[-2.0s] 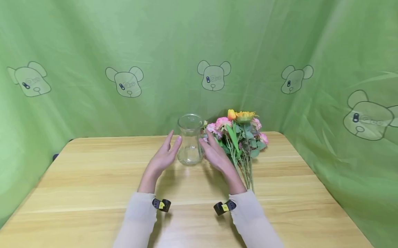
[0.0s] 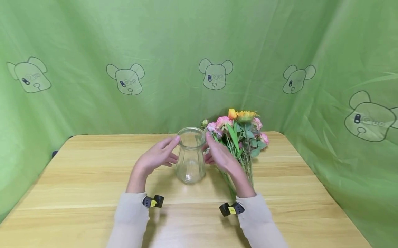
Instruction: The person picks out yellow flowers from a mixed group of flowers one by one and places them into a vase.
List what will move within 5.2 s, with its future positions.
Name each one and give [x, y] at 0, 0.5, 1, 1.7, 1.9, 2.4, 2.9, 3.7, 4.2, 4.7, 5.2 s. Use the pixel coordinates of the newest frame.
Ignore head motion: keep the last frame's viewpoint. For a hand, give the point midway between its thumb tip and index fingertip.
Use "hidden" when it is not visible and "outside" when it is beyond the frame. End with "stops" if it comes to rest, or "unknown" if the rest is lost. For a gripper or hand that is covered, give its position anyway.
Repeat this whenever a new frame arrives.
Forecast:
right hand: [214, 142] [214, 146] [215, 148] [215, 148] [215, 148] [215, 148] [220, 144] [248, 146] stops

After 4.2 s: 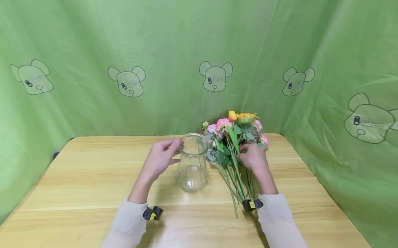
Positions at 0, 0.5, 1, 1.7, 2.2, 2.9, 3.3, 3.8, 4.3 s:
yellow-orange tulip: [237, 145] [237, 145] [237, 143] [235, 136] [232, 134] [237, 129] [239, 118] [238, 97] [222, 109]
right hand: [247, 151] [248, 151] [249, 149] [244, 143] [238, 140] [245, 133] [245, 124] [243, 102] [228, 115]

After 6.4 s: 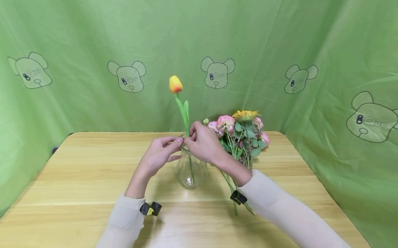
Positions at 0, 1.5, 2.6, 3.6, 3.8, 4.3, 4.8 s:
right hand: [196, 138] [199, 140] [201, 130] [245, 121] [251, 125] [259, 132] [260, 138]

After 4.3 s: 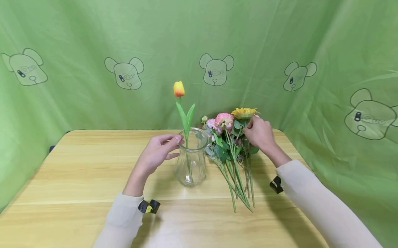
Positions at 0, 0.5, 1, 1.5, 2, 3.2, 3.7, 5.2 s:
yellow sunflower: [245, 127] [245, 127] [243, 128] [242, 128] [242, 127] [239, 123] [238, 118] [235, 107]
right hand: [257, 129] [259, 136] [256, 142] [260, 144] [259, 144] [252, 127] [250, 121] [248, 104]

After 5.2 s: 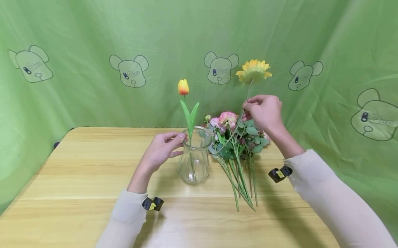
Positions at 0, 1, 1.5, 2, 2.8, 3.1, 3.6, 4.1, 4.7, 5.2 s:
yellow sunflower: [244, 105] [232, 105] [223, 112] [215, 119] [209, 122] [206, 124] [201, 127] [200, 128] stops
right hand: [253, 103] [240, 102] [231, 110] [225, 117] [215, 121] [212, 122] [209, 128] [208, 129] [209, 123] [210, 122]

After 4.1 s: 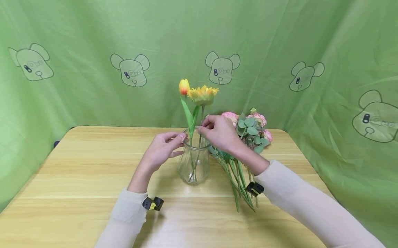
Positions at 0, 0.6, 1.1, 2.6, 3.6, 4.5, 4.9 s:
pink flower sprig with leaves: [245, 137] [245, 137] [245, 137] [245, 137] [242, 142] [248, 135] [260, 133]
right hand: [209, 129] [210, 124] [211, 123] [244, 122] [244, 150] [253, 142] [264, 142]

